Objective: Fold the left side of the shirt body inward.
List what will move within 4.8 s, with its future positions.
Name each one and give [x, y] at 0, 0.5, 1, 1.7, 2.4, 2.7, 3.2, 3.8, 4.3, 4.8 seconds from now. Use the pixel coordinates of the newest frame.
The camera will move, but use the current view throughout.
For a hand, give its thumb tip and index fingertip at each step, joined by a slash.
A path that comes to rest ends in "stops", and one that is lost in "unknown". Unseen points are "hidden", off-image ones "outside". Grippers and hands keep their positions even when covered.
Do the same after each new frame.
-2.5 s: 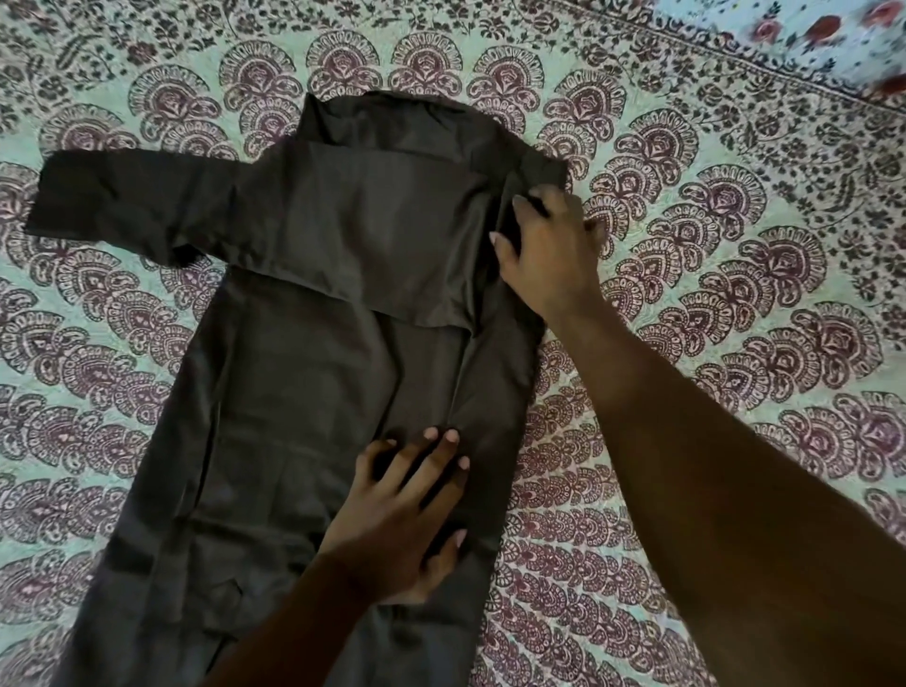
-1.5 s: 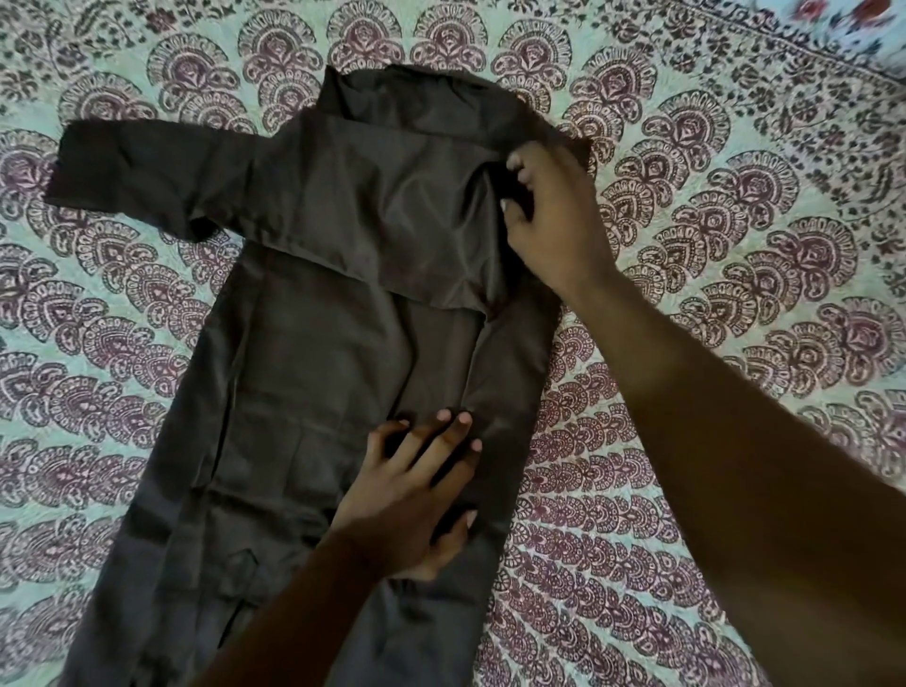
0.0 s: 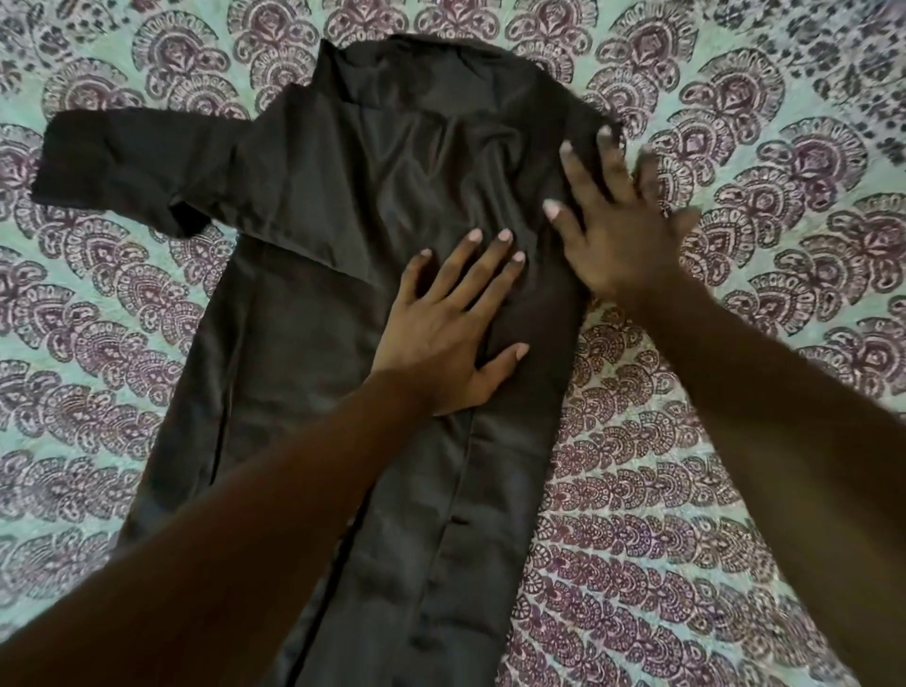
dark brown shirt: [382, 354] [364, 334] [342, 506] [314, 504] [360, 381] [371, 390] [333, 402] [270, 586] [247, 671] [281, 602]
left hand: [523, 338]/[513, 251] [512, 334]/[510, 262] outside/[424, 629] [273, 626]/[314, 549] [164, 152]/[109, 105] [114, 185]/[20, 140] [95, 184]/[94, 165] outside outside outside
right hand: [557, 201]/[572, 145] [495, 474]/[523, 404] outside/[476, 633] [401, 678]/[416, 624] [372, 297]/[401, 258] [377, 302]/[399, 256] [356, 327]/[387, 277] outside/[422, 686] outside outside

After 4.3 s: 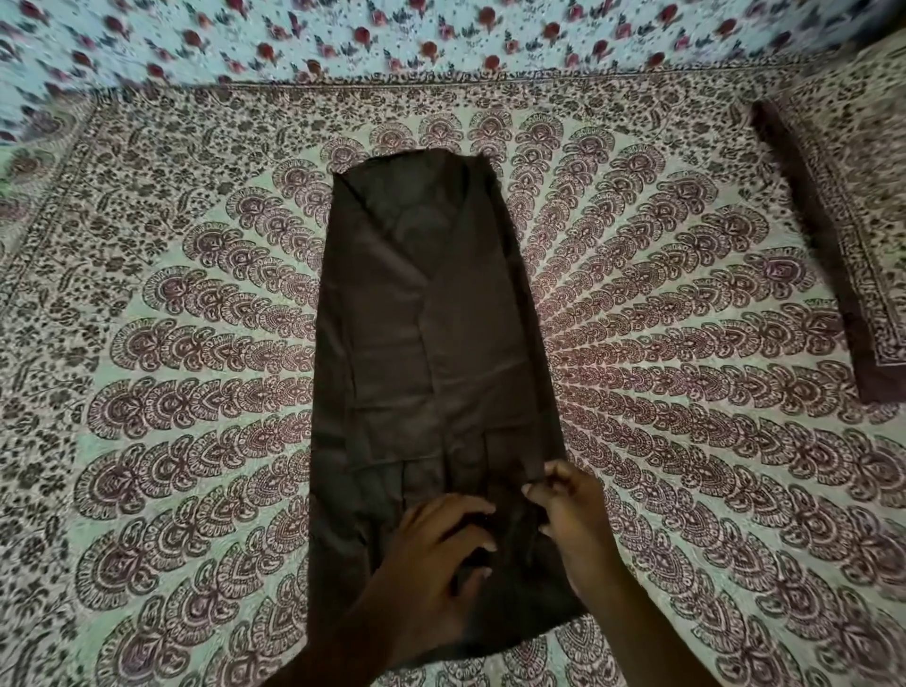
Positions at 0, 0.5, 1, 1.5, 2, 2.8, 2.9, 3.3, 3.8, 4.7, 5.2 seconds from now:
dark brown shirt: [432, 382] [431, 378] [426, 373] [434, 346] [438, 300] [440, 295] [442, 295] [440, 293] [439, 290] [440, 346] [430, 334]
left hand: [486, 563]/[494, 543] [467, 508]/[425, 486] [448, 476]/[426, 467] [452, 292]/[434, 259] [433, 295]/[429, 282] [431, 297]/[429, 291] [431, 297]/[429, 290] [431, 296]/[430, 290] [430, 296]/[429, 291] [433, 307]/[435, 287] [455, 434]/[446, 403]
right hand: [524, 497]/[523, 487] [513, 517]/[507, 501] [515, 512]/[535, 518] [491, 304]/[512, 292] [461, 165]/[478, 169] [457, 160]/[477, 153] [462, 166]/[474, 157] [472, 167]/[478, 159] [492, 168]/[493, 147] [495, 326]/[482, 300] [490, 448]/[490, 413]

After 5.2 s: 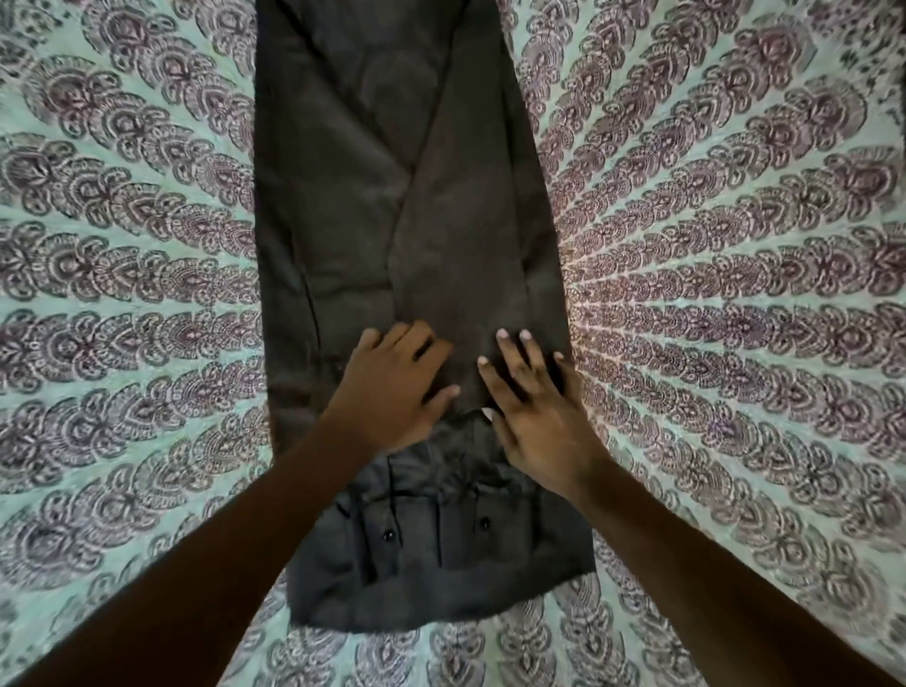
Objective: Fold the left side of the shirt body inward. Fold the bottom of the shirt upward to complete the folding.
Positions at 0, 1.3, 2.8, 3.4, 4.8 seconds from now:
dark brown shirt: [418, 262] [409, 278] [400, 201] [407, 200] [386, 45]
left hand: [451, 393]/[438, 350] [317, 439]/[344, 433] [383, 340]/[348, 264] [310, 421]/[312, 387] [347, 64]/[326, 1]
right hand: [491, 407]/[491, 361] [549, 428]/[511, 408] [434, 298]/[449, 235] [532, 393]/[523, 337] [379, 65]/[382, 4]

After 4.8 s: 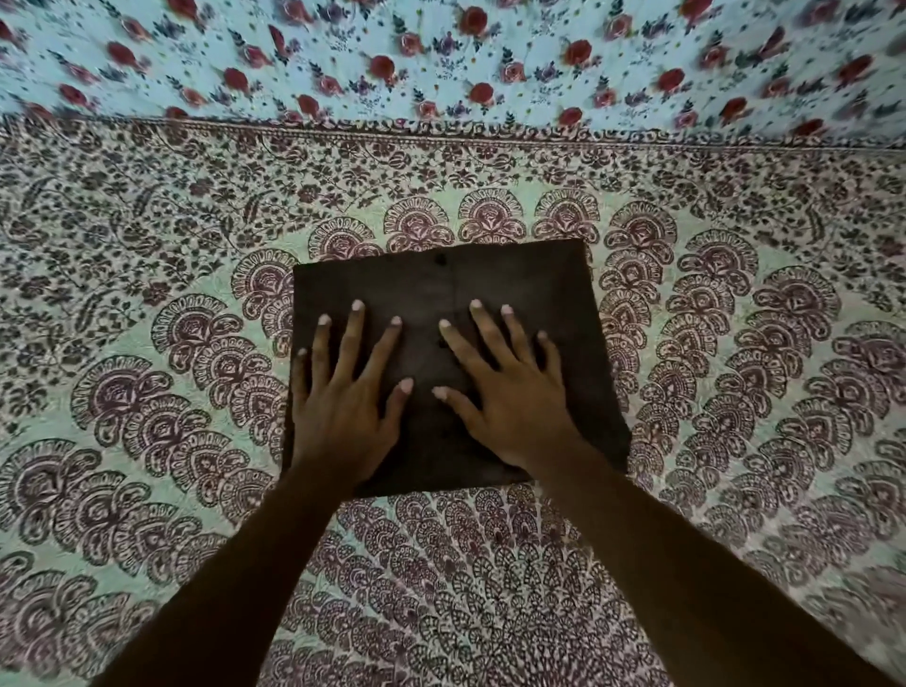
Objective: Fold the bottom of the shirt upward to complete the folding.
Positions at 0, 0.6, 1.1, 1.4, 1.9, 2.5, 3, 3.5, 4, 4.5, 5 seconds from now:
dark brown shirt: [450, 365] [446, 364] [452, 370] [467, 353] [375, 507] outside outside outside outside outside outside
left hand: [407, 384]/[392, 324] [426, 368]/[391, 294] [358, 437]/[258, 446] [380, 425]/[373, 415] [303, 614]/[321, 588] outside unknown
right hand: [441, 389]/[449, 327] [439, 376]/[426, 323] [389, 351]/[398, 354] [262, 324]/[363, 319] [330, 565]/[335, 472] unknown

